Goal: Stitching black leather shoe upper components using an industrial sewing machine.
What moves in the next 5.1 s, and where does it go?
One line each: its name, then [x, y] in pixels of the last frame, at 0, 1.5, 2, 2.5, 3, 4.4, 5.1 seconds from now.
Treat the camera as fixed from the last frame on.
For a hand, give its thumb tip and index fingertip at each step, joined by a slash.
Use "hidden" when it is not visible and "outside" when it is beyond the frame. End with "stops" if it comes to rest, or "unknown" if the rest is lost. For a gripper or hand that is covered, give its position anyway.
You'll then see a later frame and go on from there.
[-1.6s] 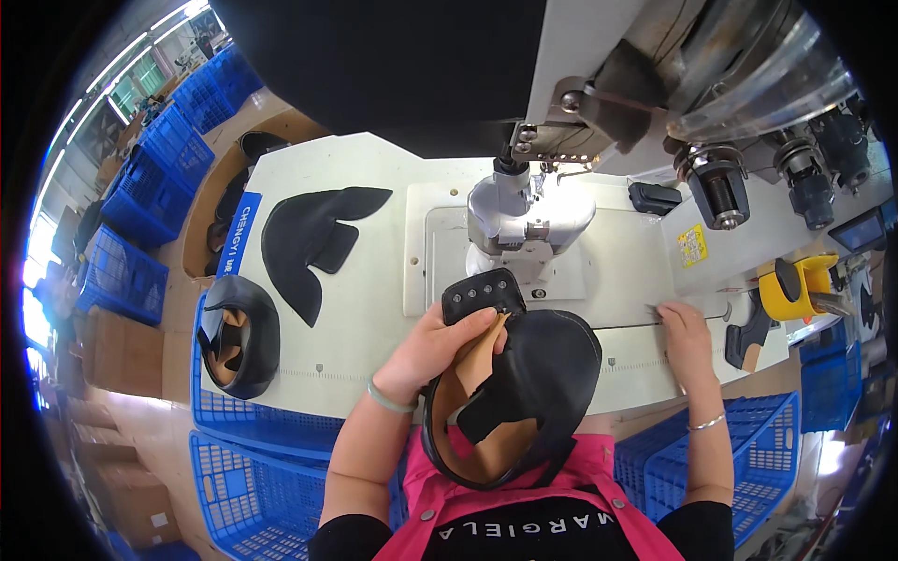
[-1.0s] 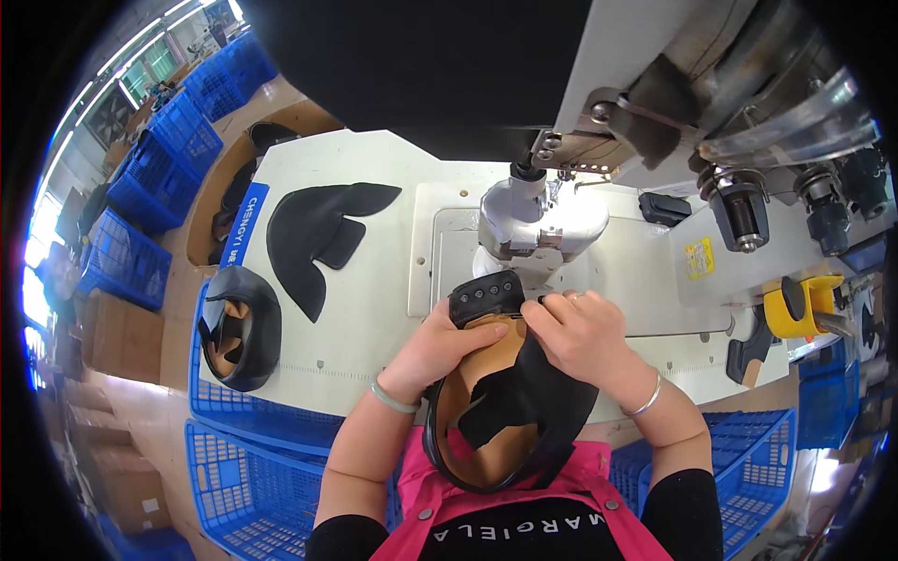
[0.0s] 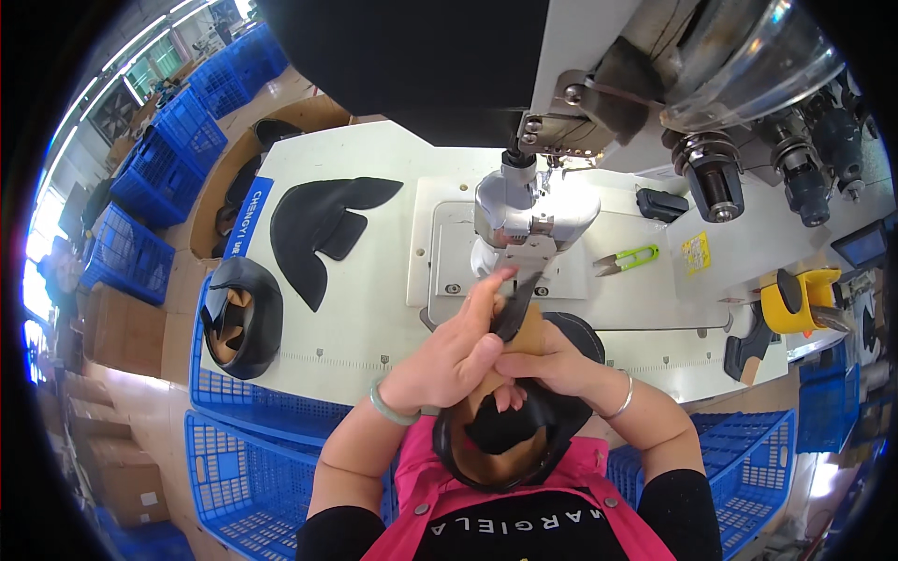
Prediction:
assembled black shoe upper with tan lining: [516, 400] [548, 276] [549, 269] [543, 271] [540, 257] [554, 265] [533, 288]
left hand: [503, 339]/[503, 275] [513, 314]/[542, 255] [514, 299]/[537, 247] [507, 289]/[529, 236] [498, 280]/[502, 278] [482, 251]/[522, 221] [455, 268]/[513, 230]
right hand: [497, 358]/[486, 373] [566, 226]/[581, 228] [568, 222]/[578, 232] [589, 207]/[611, 211] [566, 275]/[566, 310] [594, 233]/[594, 238] [582, 299]/[529, 248]

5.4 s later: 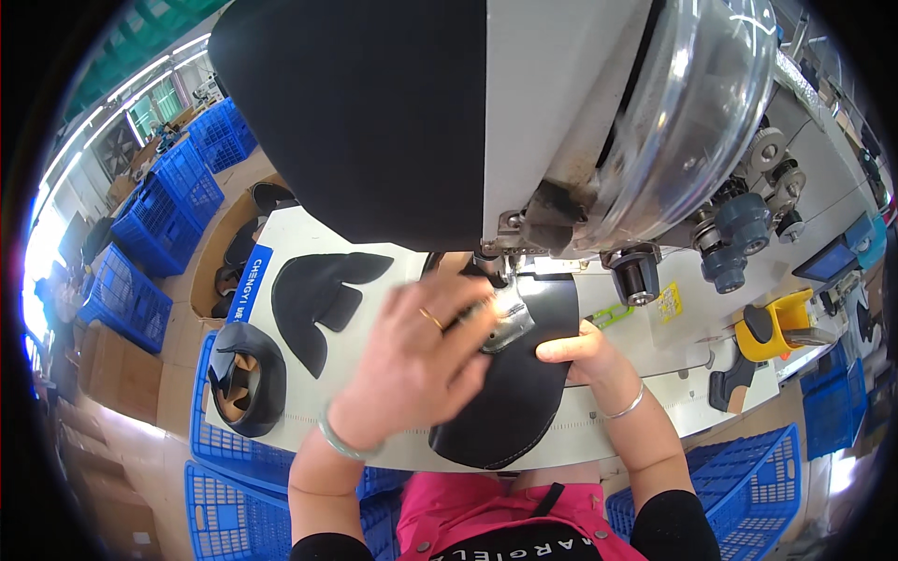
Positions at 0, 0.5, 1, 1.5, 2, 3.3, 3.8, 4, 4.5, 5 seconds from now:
assembled black shoe upper with tan lining: [508, 351] [502, 361] [485, 351] [480, 350] [470, 342] [491, 340] [528, 331] stops
left hand: [467, 346]/[501, 311] [490, 352]/[507, 333] [477, 318]/[489, 304] [476, 305]/[492, 290] [474, 278]/[479, 271] [465, 293]/[474, 277] [508, 344]/[503, 315] [508, 340]/[508, 307] [487, 336]/[493, 310] [477, 327]/[488, 302]
right hand: [541, 355]/[506, 320] [538, 363]/[508, 320] [524, 349]/[498, 319] [526, 333]/[502, 313] [521, 322]/[498, 308] [576, 298]/[584, 258] [585, 285]/[585, 270] [584, 284]/[585, 267] [586, 283]/[586, 265] [590, 291]/[593, 261]

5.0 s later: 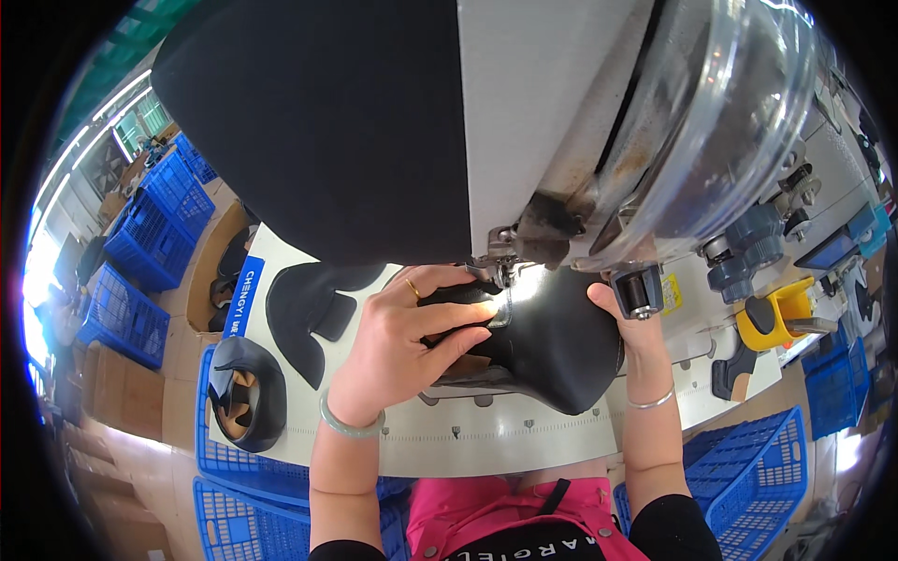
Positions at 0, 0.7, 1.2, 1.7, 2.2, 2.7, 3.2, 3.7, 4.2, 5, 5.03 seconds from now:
assembled black shoe upper with tan lining: [522, 334] [520, 337] [529, 338] [509, 349] [521, 339] [520, 330] [523, 330] [524, 329] [523, 331] [385, 396] [355, 402]
left hand: [474, 334]/[484, 308] [484, 379]/[520, 318] [501, 377]/[525, 311] [467, 344]/[489, 296] [493, 379]/[531, 329] [496, 360]/[527, 313] [494, 354]/[523, 312] [498, 353]/[524, 312] [495, 384]/[517, 337] [364, 460]/[343, 407] [321, 451]/[303, 403]
right hand: [588, 290]/[589, 258] [607, 243]/[609, 227] [602, 253]/[617, 232] [556, 351]/[523, 337] [588, 347]/[569, 301] [569, 331]/[536, 283] [574, 329]/[539, 283] [573, 337]/[545, 280] [590, 330]/[564, 296] [495, 431]/[485, 397] [495, 425]/[482, 394]

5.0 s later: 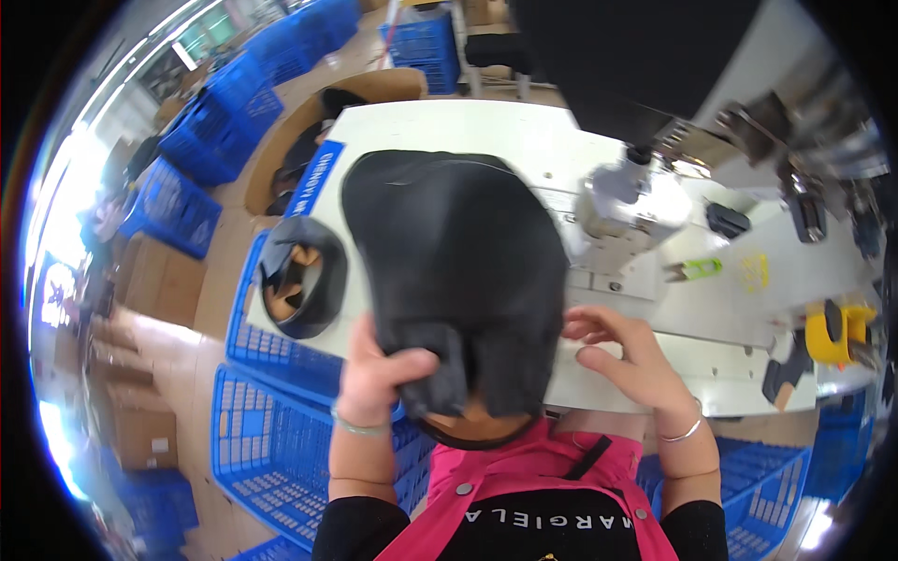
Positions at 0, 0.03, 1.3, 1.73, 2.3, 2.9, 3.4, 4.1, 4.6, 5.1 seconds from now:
assembled black shoe upper with tan lining: [460, 295] [424, 295] [284, 269] stops
flat black leather vamp with tongue: [410, 167] [410, 167] [438, 303] [584, 290] [583, 261] [576, 224] stops
black eyelet quarter piece with tan lining: [786, 372] [786, 372] [786, 372] [786, 372] [786, 372] [769, 383] [678, 385] [718, 296] [708, 305] [708, 301]
green thread snips: [693, 269] [693, 269] [693, 269] [693, 269] [693, 269] [693, 269] [693, 269] [717, 378] [646, 429] [646, 435]
left hand: [429, 359]/[416, 295] [381, 341]/[369, 285] [424, 227]/[402, 242] [598, 186]/[570, 189] [584, 166]/[567, 154] [564, 320]/[578, 301] [585, 424]/[593, 305] [595, 407]/[630, 379] [629, 388]/[630, 382] [644, 397]/[634, 383]
right hand: [574, 355]/[570, 316] [574, 348]/[567, 312] [562, 341]/[552, 316] [670, 338]/[631, 258] [669, 307]/[664, 231] [798, 353]/[807, 359] [756, 404]/[779, 385] [717, 362]/[711, 366] [630, 436]/[633, 438] [637, 421]/[622, 451]

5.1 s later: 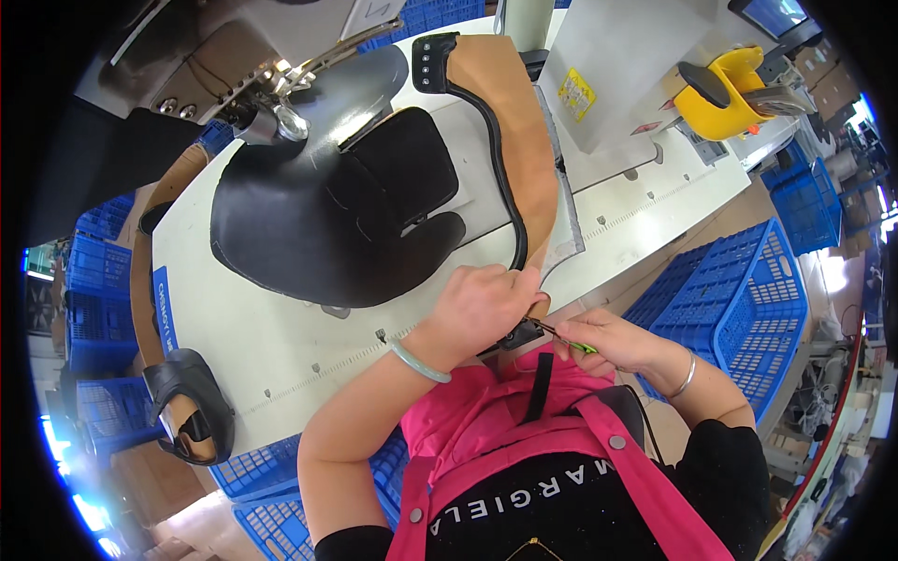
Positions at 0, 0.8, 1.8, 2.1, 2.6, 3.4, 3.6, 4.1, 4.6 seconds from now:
flat black leather vamp with tongue: [326, 199] [326, 199] [326, 199] [326, 199] [340, 197] [343, 203] [340, 204] [333, 206] [368, 199]
black eyelet quarter piece with tan lining: [529, 165] [507, 187] [475, 189] [341, 167] [322, 171] [308, 165] [314, 161] [301, 110] [216, 92]
green thread snips: [568, 339] [616, 176] [621, 171] stops
left hand: [544, 299]/[519, 295] [480, 322]/[475, 304] [443, 302]/[452, 287] [371, 315]/[344, 250] [378, 214]/[406, 192] [387, 238]/[370, 190] [384, 243]/[367, 189] [395, 250]/[342, 170] [420, 237]/[351, 171]
right hand: [556, 325]/[563, 361] [626, 196]/[622, 170] [510, 283]/[475, 280] [461, 201]/[427, 185] [430, 151]/[407, 121] [436, 156]/[409, 121] [444, 154]/[411, 114] [443, 126]/[412, 95] [430, 194]/[369, 147]

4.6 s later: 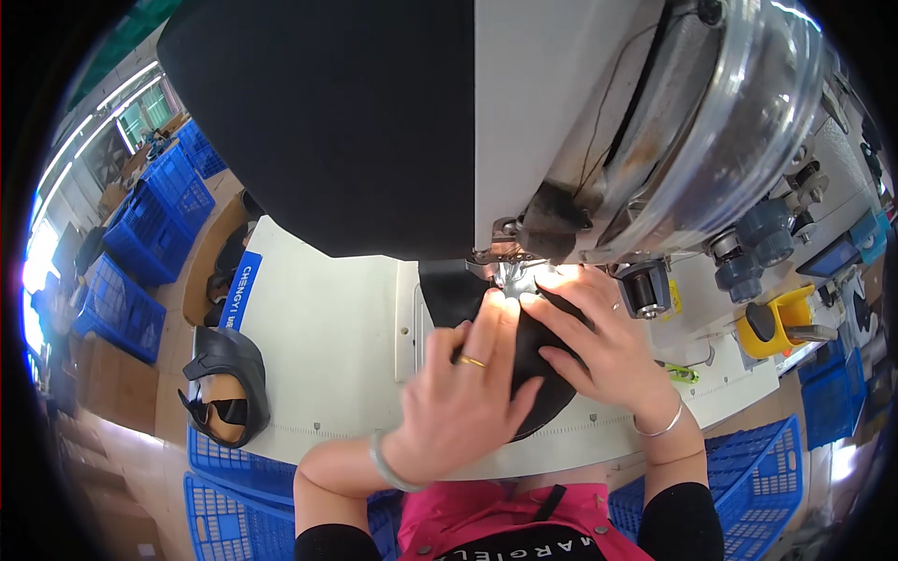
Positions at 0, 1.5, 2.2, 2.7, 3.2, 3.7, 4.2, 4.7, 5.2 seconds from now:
flat black leather vamp with tongue: [505, 337] [505, 341] [511, 339] [503, 318] [489, 324] [493, 324] [489, 319] [487, 314] [521, 314]
black eyelet quarter piece with tan lining: [540, 288] hidden hidden hidden hidden hidden hidden hidden [509, 415]
left hand: [528, 380]/[507, 314] [451, 357]/[488, 302] [458, 341]/[483, 290] [468, 277]/[474, 235] [484, 300]/[471, 249] [483, 296]/[472, 250] [482, 290]/[479, 240] [406, 311]/[444, 284] [477, 398]/[509, 353]
right hand: [547, 352]/[529, 305] [542, 330]/[533, 299] [544, 309]/[534, 281] [534, 357]/[539, 294] [572, 316]/[551, 298] [566, 314]/[553, 297] [563, 307]/[553, 295] [567, 297]/[551, 282] [553, 298]/[534, 280]

